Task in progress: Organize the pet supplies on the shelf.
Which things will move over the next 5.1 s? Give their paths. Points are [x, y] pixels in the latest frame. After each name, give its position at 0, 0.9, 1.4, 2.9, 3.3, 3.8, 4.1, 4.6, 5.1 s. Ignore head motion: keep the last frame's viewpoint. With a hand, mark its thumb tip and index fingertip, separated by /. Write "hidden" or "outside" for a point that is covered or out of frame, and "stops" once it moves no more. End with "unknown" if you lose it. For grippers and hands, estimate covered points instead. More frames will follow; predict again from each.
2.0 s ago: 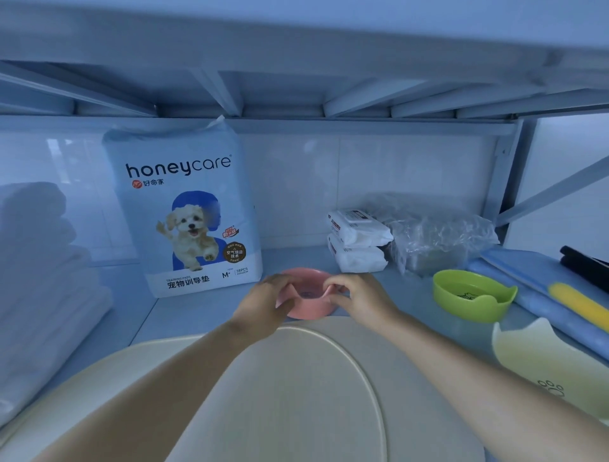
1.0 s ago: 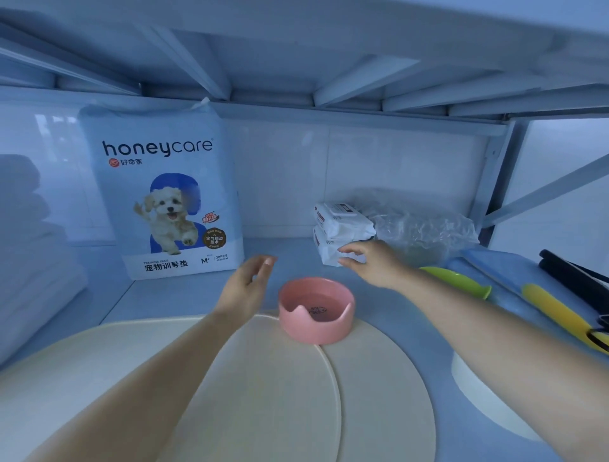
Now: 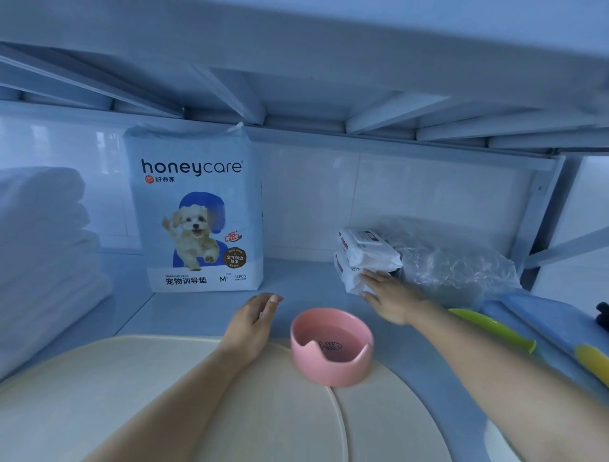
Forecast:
blue honeycare pet pad pack: [197, 210] [197, 210] [196, 209] [275, 214] [293, 215] stops
left hand: [273, 296]/[283, 298] [152, 254]/[158, 248] [144, 255]/[130, 236] [218, 279]/[230, 231] [235, 292]/[244, 249] [218, 305]/[225, 269] [216, 303]/[223, 272] [214, 305]/[224, 276] [223, 318]/[247, 307]
right hand: [363, 290]/[360, 271] [246, 251]/[248, 246] [223, 255]/[229, 238] [287, 248]/[324, 226] [300, 257]/[315, 240] [269, 283]/[282, 234] [265, 280]/[280, 230] [267, 277]/[279, 228] [318, 308]/[313, 293]

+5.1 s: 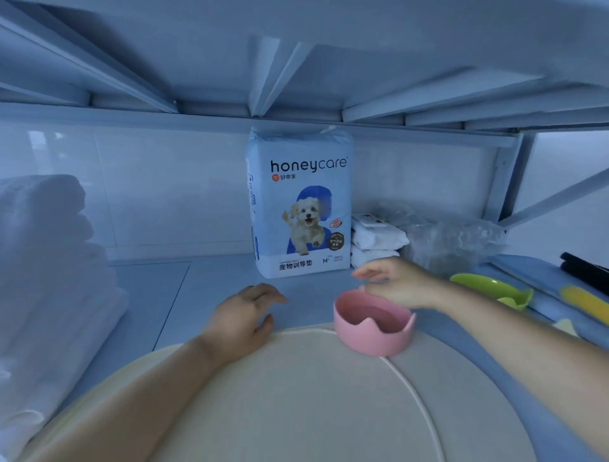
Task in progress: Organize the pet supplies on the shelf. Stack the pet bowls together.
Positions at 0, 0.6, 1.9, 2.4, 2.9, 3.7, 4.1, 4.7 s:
pink pet bowl: [374, 322] [407, 321] [458, 302] [453, 299] [438, 296] stops
lime green pet bowl: [492, 291] [492, 291] [464, 293] [475, 296] [473, 290] stops
left hand: [270, 312]/[286, 299] [390, 335]/[397, 328] [458, 313]/[461, 310] [454, 313]/[452, 285] [374, 356]/[370, 351] outside outside outside
right hand: [360, 289]/[350, 276] [494, 271]/[481, 263] [497, 303]/[486, 291] [511, 288]/[502, 278] [418, 330]/[405, 325] outside outside outside

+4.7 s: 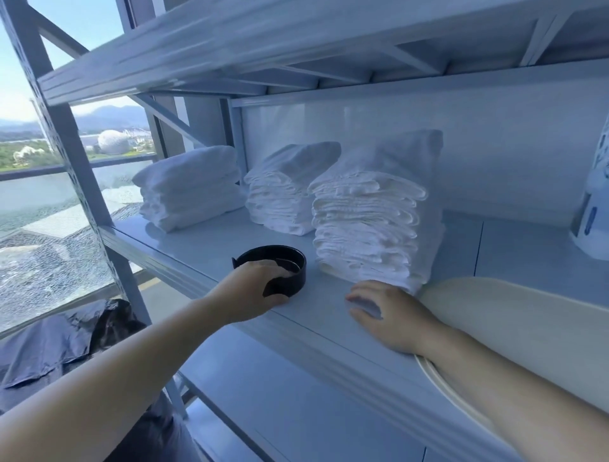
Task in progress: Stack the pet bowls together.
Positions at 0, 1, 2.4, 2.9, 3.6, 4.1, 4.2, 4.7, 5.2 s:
black pet bowl: [273, 269] [578, 312] outside outside outside outside outside outside outside
left hand: [288, 292]/[294, 269] outside unknown
right hand: [350, 306]/[346, 296] outside unknown

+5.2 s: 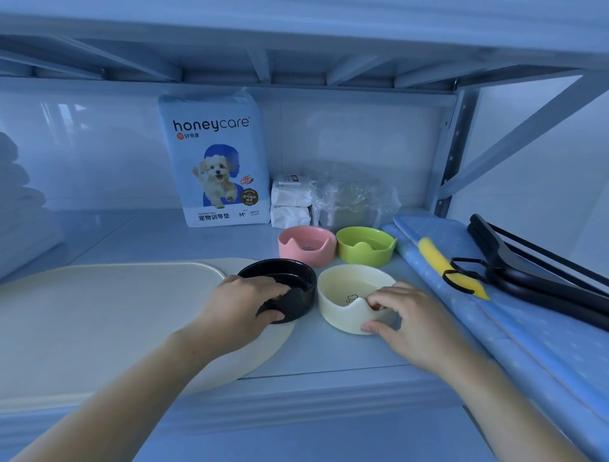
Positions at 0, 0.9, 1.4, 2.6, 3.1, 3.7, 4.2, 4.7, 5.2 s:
cream cat-ear pet bowl: [356, 298] [371, 227] [368, 226] [365, 234] [366, 235] [367, 235] [359, 232] [375, 229] [375, 229]
black pet bowl: [280, 288] [309, 212] [310, 219] [309, 230] stops
left hand: [281, 310]/[285, 296] [310, 221]/[317, 217] [316, 224]/[322, 220] [307, 235]/[310, 231] [312, 244]/[310, 231] [311, 249]/[309, 232] [301, 242]/[299, 210] [237, 280]/[238, 258] [125, 314]/[134, 296]
right hand: [359, 325]/[371, 317] [367, 234]/[381, 230] [364, 231]/[376, 233] [364, 234]/[360, 220] [357, 242]/[358, 222] [357, 248]/[364, 231] [345, 247]/[350, 216] [289, 263]/[286, 246] [171, 303]/[174, 290]

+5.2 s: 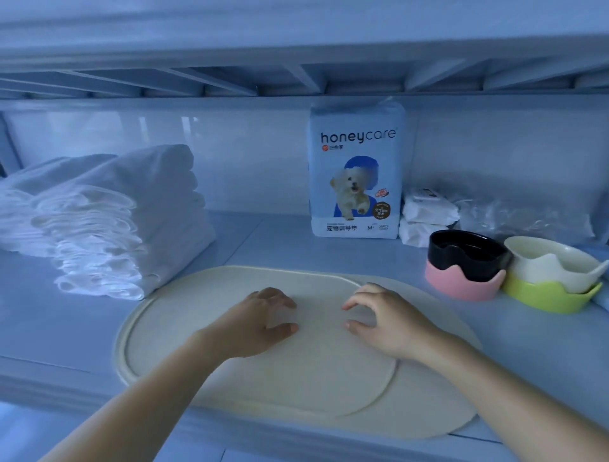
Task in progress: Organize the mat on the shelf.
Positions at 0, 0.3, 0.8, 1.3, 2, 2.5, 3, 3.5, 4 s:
beige silicone pet mats: [290, 345] [290, 345] [283, 337] [279, 340] [288, 347] [358, 345] [368, 350] [361, 346] [358, 346]
left hand: [300, 326]/[298, 306] [221, 331]/[233, 313] [147, 327]/[155, 295] [129, 318]/[164, 286] [156, 286]/[171, 281] [326, 305]/[350, 294] [383, 349]/[392, 311] [356, 323]/[336, 287] [331, 309]/[315, 272]
right hand: [341, 321]/[339, 307] [255, 332]/[258, 315] [199, 329]/[211, 305] [216, 316]/[225, 302] [213, 282]/[214, 280] [424, 298]/[410, 296] [427, 330]/[415, 311] [418, 336]/[404, 307] [415, 337]/[405, 308]

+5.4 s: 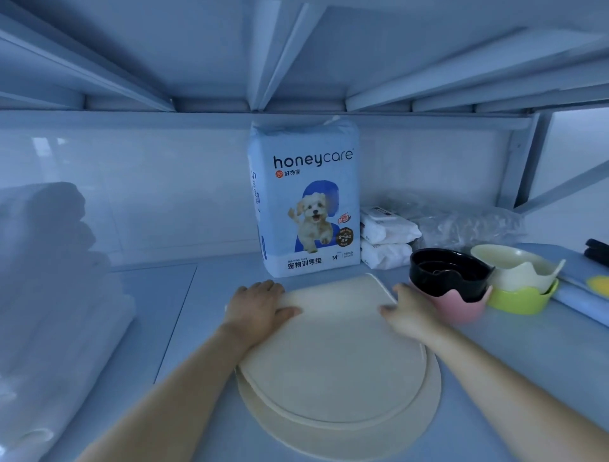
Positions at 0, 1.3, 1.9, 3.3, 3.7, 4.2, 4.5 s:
beige silicone pet mats: [335, 357] [339, 336] [337, 326] [337, 321] stops
left hand: [304, 304]/[280, 293] [296, 305]/[280, 279] [312, 331]/[313, 306] [317, 334]/[312, 303] [316, 335]/[311, 303] [315, 332]/[313, 299] [315, 331]/[317, 308]
right hand: [382, 305]/[395, 297] [381, 302]/[386, 287] [378, 301]/[381, 282] [387, 308]/[389, 301] [382, 304]/[395, 302] [371, 301]/[382, 299] [363, 307]/[375, 314]

